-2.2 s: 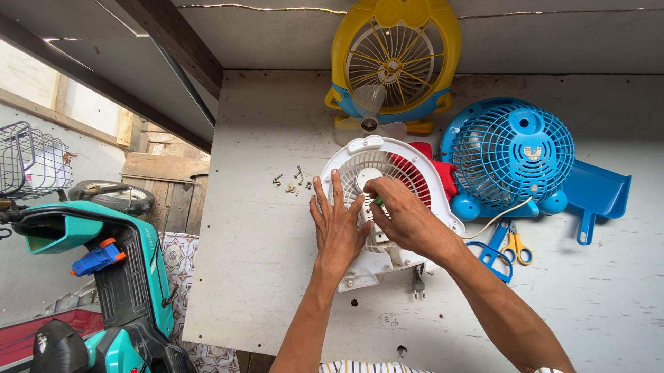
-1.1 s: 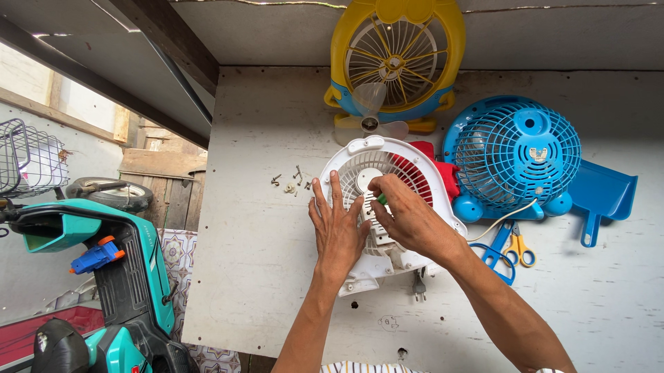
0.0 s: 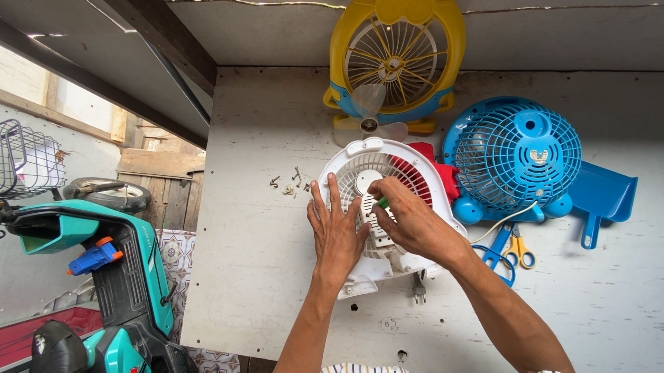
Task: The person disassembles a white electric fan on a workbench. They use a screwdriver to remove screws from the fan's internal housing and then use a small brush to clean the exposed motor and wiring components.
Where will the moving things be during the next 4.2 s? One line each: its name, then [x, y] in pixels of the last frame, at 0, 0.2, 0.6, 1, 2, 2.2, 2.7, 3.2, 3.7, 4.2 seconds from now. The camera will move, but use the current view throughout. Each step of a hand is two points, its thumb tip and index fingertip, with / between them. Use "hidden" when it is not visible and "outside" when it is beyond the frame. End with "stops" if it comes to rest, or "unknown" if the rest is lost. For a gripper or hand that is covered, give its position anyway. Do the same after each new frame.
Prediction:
green-handled screwdriver: [382, 202] [381, 202] [378, 204] [377, 206] [373, 210] [371, 211] [366, 215] [368, 214] [367, 216] [372, 211]
left hand: [370, 226]/[361, 200] [370, 226]/[361, 201] [369, 226]/[362, 200] [376, 235]/[360, 197] [378, 244]/[363, 196] [380, 243]/[363, 194] [383, 245]/[367, 196] [385, 246]/[367, 197] [373, 247]/[366, 191] [325, 211]/[316, 189]
right hand: [374, 213]/[371, 193] [372, 213]/[374, 197] [375, 216]/[369, 195] [372, 215]/[369, 196] [366, 215]/[362, 195] [361, 218]/[365, 200] [372, 227]/[360, 211] [366, 224]/[362, 207] [372, 229]/[361, 210] [374, 223]/[366, 208]

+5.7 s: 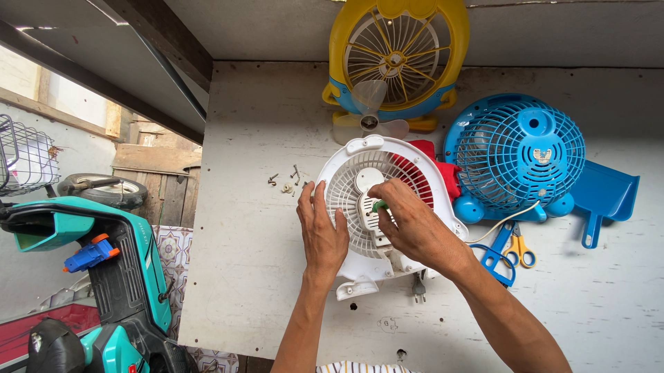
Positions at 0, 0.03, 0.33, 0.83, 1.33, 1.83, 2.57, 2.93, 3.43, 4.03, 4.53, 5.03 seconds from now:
green-handled screwdriver: [380, 205] [380, 205] [373, 211] [372, 215] [369, 217] [367, 221] [368, 222] [368, 222] [371, 215] [376, 223] [391, 235] [394, 246]
left hand: [341, 211]/[322, 182] [343, 211]/[322, 182] [359, 235]/[354, 194] [365, 236]/[364, 193] [367, 237]/[369, 191] [372, 236]/[368, 192] [371, 237]/[371, 202] [369, 239]/[365, 190] [363, 238]/[366, 192] [364, 238]/[364, 188] [360, 230]/[362, 196] [367, 244]/[365, 215]
right hand: [377, 214]/[370, 196] [378, 216]/[369, 197] [376, 220]/[366, 203] [367, 225]/[363, 201] [369, 226]/[359, 206] [369, 233]/[357, 212] [365, 228]/[358, 210] [366, 228]/[369, 218] [365, 224]/[373, 207] [378, 238]/[371, 223] [388, 245]/[386, 229] [391, 255]/[390, 237]

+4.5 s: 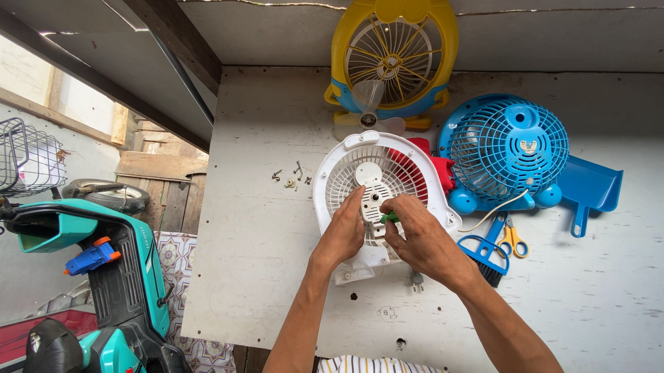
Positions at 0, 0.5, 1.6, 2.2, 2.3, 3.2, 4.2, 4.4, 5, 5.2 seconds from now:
green-handled screwdriver: [388, 218] [391, 230] [379, 233] [380, 232] [379, 233] [382, 234] stops
left hand: [359, 219]/[361, 186] [366, 232]/[363, 205] [357, 233]/[358, 196] [357, 231]/[358, 195] [357, 231]/[359, 197] [357, 229]/[363, 200] [384, 239]/[389, 230] [384, 238]/[385, 226] [363, 227]/[368, 213] [334, 214]/[331, 194]
right hand: [385, 227]/[383, 212] [389, 238]/[387, 221] [374, 232]/[378, 218] [373, 234]/[384, 229] [375, 229]/[381, 224] [378, 239]/[377, 224] [374, 235]/[384, 227] [376, 237]/[380, 223] [378, 235]/[382, 222] [380, 234]/[382, 217]

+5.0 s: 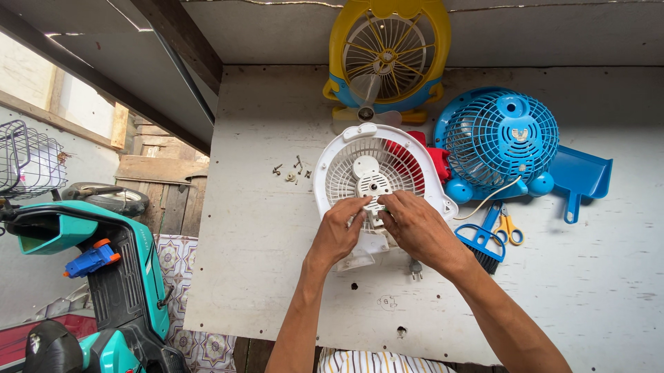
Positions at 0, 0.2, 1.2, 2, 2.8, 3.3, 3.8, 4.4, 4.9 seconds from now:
green-handled screwdriver: [384, 212] [387, 213] [396, 208] [399, 207] [395, 208] stops
left hand: [364, 212]/[369, 199] [336, 200]/[332, 181] [338, 198]/[330, 175] stops
right hand: [379, 218]/[382, 206] [381, 216]/[383, 201] [389, 213]/[391, 196] [390, 212]/[388, 196] [393, 214]/[388, 194] [389, 210]/[389, 193] [385, 216]/[391, 202] [385, 215]/[390, 200] [388, 215]/[384, 198]

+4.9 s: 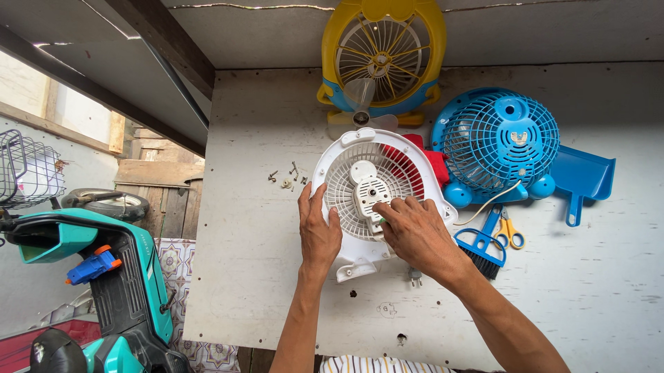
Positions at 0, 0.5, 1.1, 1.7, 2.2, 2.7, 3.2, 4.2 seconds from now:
green-handled screwdriver: [384, 221] [384, 220] [384, 220] [383, 221] [383, 222] [386, 219] [397, 216] [415, 191]
left hand: [335, 211]/[324, 185] [334, 209]/[325, 185] [335, 210]/[325, 185] [356, 220]/[350, 185] [366, 225]/[364, 176] [366, 225]/[364, 178] [364, 226]/[366, 174] [363, 226]/[354, 172]
right hand: [381, 228]/[377, 209] [382, 229]/[374, 202] [376, 229]/[380, 210] [385, 228]/[378, 204] [382, 228]/[379, 207] [383, 222]/[380, 203] [391, 220]/[386, 199] [411, 189]/[418, 177]

